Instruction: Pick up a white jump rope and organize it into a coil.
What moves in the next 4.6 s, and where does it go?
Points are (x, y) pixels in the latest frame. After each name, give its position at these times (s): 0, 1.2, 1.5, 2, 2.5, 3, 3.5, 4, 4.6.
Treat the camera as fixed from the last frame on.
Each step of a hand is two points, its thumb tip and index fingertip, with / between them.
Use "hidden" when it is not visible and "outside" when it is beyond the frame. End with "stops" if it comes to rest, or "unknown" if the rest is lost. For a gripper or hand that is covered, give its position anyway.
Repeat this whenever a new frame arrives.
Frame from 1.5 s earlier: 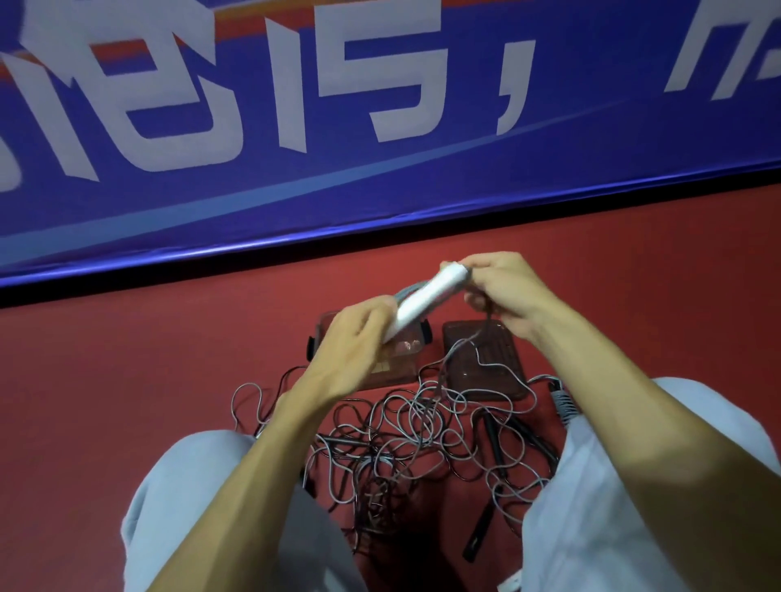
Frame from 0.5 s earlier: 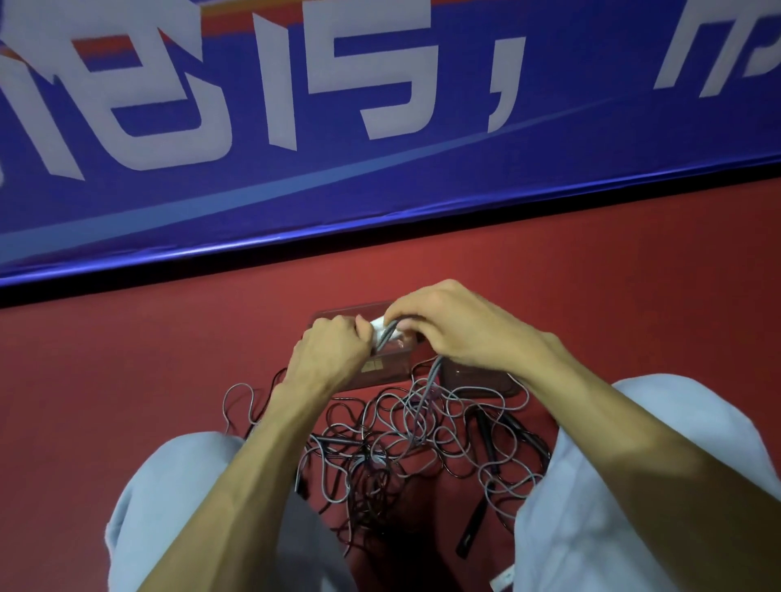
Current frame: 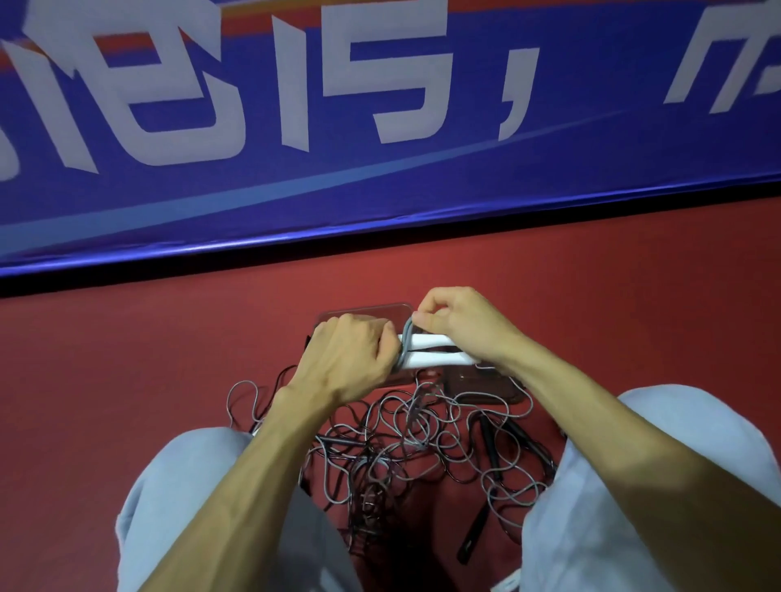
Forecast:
white-handled jump rope with gray cord: (409, 349) (365, 277) (360, 282) (376, 303) (430, 364) (405, 284) (366, 288) (415, 354) (412, 298)
left hand: (392, 324)/(367, 352) (341, 285)/(373, 296) (337, 275)/(367, 297) (372, 331)/(370, 319) (445, 388)/(404, 369) (407, 320)/(407, 265) (374, 307)/(354, 302) (399, 373)/(401, 352) (405, 321)/(411, 314)
right hand: (410, 316)/(423, 327) (411, 330)/(396, 321) (443, 368)/(432, 363) (443, 319)/(419, 326) (430, 312)/(430, 312) (428, 287)/(412, 317) (444, 360)/(438, 357) (432, 314)/(412, 315) (440, 292)/(432, 292)

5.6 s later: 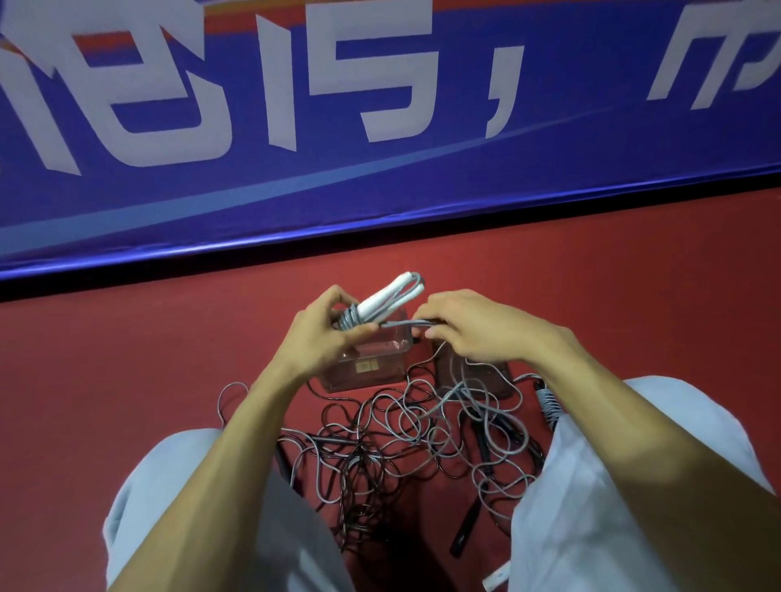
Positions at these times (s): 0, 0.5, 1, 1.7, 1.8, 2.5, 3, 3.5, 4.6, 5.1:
white-handled jump rope with gray cord: (369, 309) (412, 366) (407, 309) (370, 305) (378, 306) (412, 353) (377, 302) (347, 306) (387, 315) (344, 300)
left hand: (378, 327)/(358, 313) (397, 382)/(405, 355) (407, 333)/(414, 325) (381, 311)/(376, 307) (387, 323)/(379, 314) (426, 377)/(406, 358) (378, 294)/(390, 276) (350, 294)/(355, 289) (394, 317)/(397, 315) (343, 274)/(355, 277)
right hand: (423, 332)/(419, 337) (400, 332)/(401, 323) (427, 291)/(420, 289) (419, 314)/(421, 321) (416, 317)/(414, 322) (397, 329)/(444, 323) (405, 315)/(420, 331) (418, 312)/(417, 320) (416, 282)/(427, 289) (417, 336)/(391, 338)

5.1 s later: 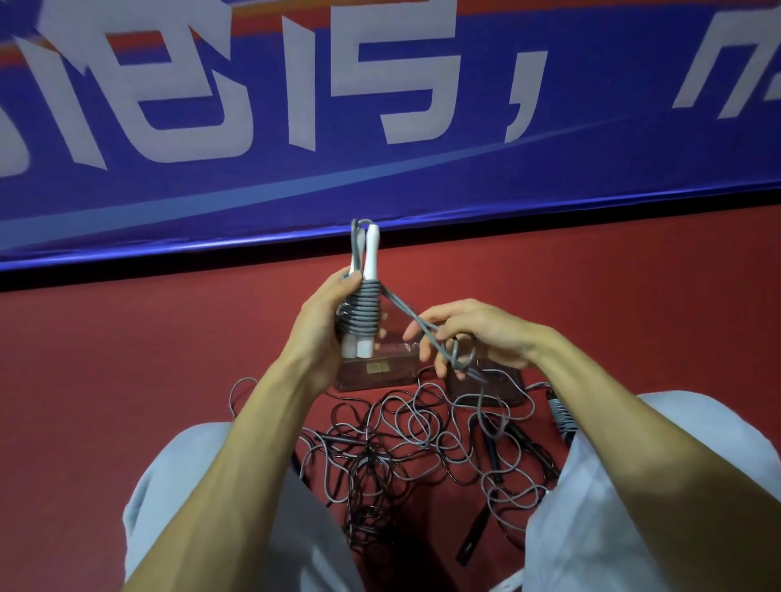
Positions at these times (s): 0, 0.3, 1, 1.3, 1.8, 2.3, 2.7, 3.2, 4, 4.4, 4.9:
white-handled jump rope with gray cord: (364, 302) (336, 300) (419, 358) (428, 356) (392, 318) (383, 321) (381, 313) (410, 358) (382, 327) (373, 324) (374, 323)
left hand: (364, 275)/(376, 278) (331, 276)/(340, 283) (423, 379)/(426, 359) (455, 374)/(448, 356) (395, 297)/(403, 267) (390, 295)/(391, 297) (397, 316)/(378, 309) (422, 376)/(426, 367) (383, 300)/(397, 306) (368, 295)/(383, 282) (374, 289)/(379, 287)
right hand: (435, 340)/(409, 341) (448, 341)/(417, 353) (420, 318)/(418, 317) (432, 301)/(432, 301) (425, 298)/(431, 324) (424, 329)/(436, 345) (463, 334)/(450, 337) (415, 342)/(419, 338) (428, 311)/(415, 308) (446, 320)/(423, 324) (425, 327)/(426, 342)

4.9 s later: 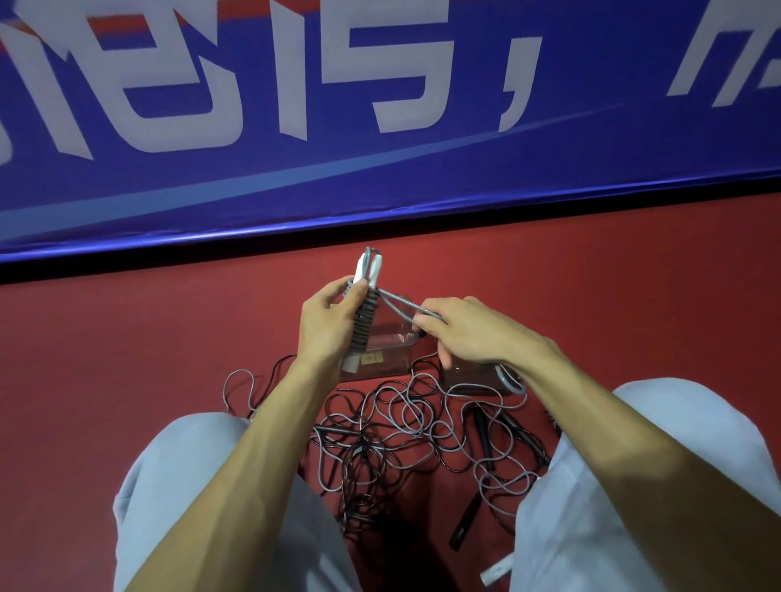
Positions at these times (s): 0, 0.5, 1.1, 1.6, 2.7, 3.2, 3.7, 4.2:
white-handled jump rope with gray cord: (364, 312) (381, 319) (409, 345) (374, 320) (385, 350) (382, 340) (378, 338) (386, 343)
left hand: (363, 279)/(369, 276) (393, 331)/(384, 312) (443, 351)/(423, 356) (382, 286)/(393, 260) (409, 318)/(419, 327) (396, 297)/(408, 305) (382, 286)/(403, 310) (402, 290)/(413, 304)
right hand: (415, 316)/(416, 331) (430, 332)/(433, 340) (419, 300)/(418, 305) (430, 273)/(434, 301) (421, 275)/(418, 288) (435, 251)/(410, 256) (411, 292)/(414, 280) (415, 290)/(419, 278)

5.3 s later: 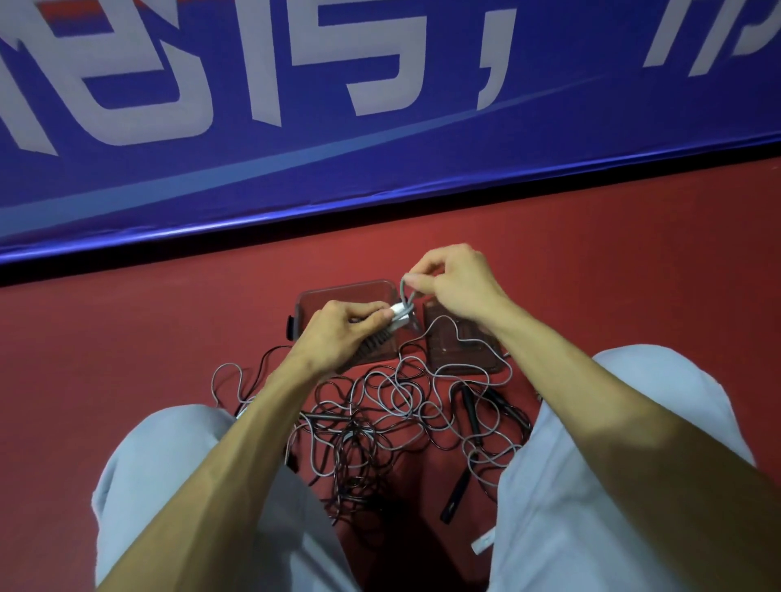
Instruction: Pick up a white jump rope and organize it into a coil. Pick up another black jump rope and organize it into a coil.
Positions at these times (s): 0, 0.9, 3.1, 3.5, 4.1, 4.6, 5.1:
white-handled jump rope with gray cord: (386, 327) (447, 309) (542, 355) stops
black jump rope: (508, 410) (508, 410) (475, 368) (434, 323) (334, 297) (309, 272) (266, 283)
left hand: (393, 314)/(397, 313) (441, 291)/(455, 275) (445, 369)/(455, 367) (425, 309)/(417, 321) (314, 302)/(317, 304) (328, 245)/(327, 281) (301, 254)/(302, 274)
right hand: (406, 276)/(406, 281) (471, 271)/(471, 277) (472, 382)/(476, 375) (413, 340)/(422, 323) (366, 281)/(370, 283) (362, 254)/(361, 277) (382, 293)/(374, 278)

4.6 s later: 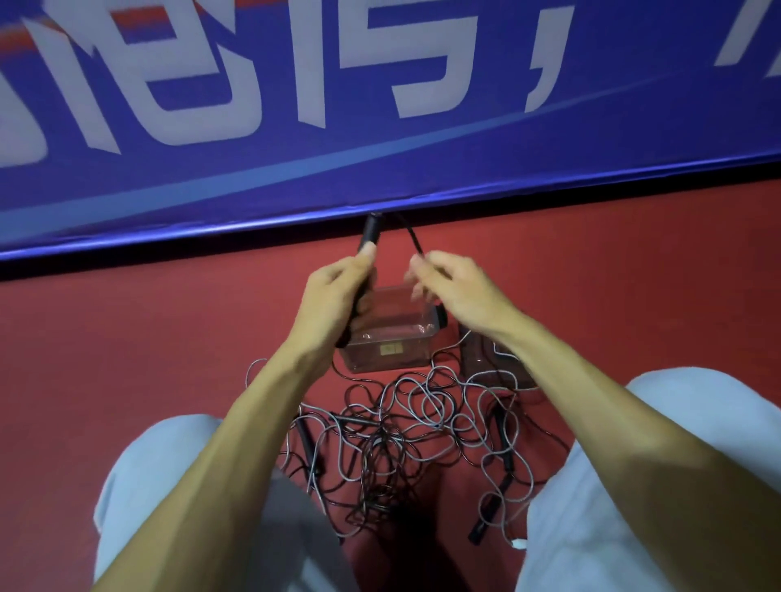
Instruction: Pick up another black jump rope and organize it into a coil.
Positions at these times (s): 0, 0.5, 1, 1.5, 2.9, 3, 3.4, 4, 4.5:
black jump rope: (361, 276) (317, 285) (392, 304) (351, 294) (361, 296) (354, 293) (298, 278) (385, 312) (371, 307)
left hand: (375, 248)/(371, 285) (346, 256)/(346, 276) (424, 313)/(435, 303) (379, 267)/(387, 274) (392, 269)/(401, 274) (381, 260)/(390, 260) (313, 230)/(320, 222) (408, 318)/(426, 311) (399, 288)/(411, 298)
right hand: (408, 258)/(406, 282) (424, 299)/(417, 283) (444, 238)/(439, 228) (437, 274)/(422, 266) (462, 230)/(455, 235) (449, 251)/(441, 252) (390, 326)/(383, 323) (441, 243)/(431, 241) (462, 243)/(460, 244)

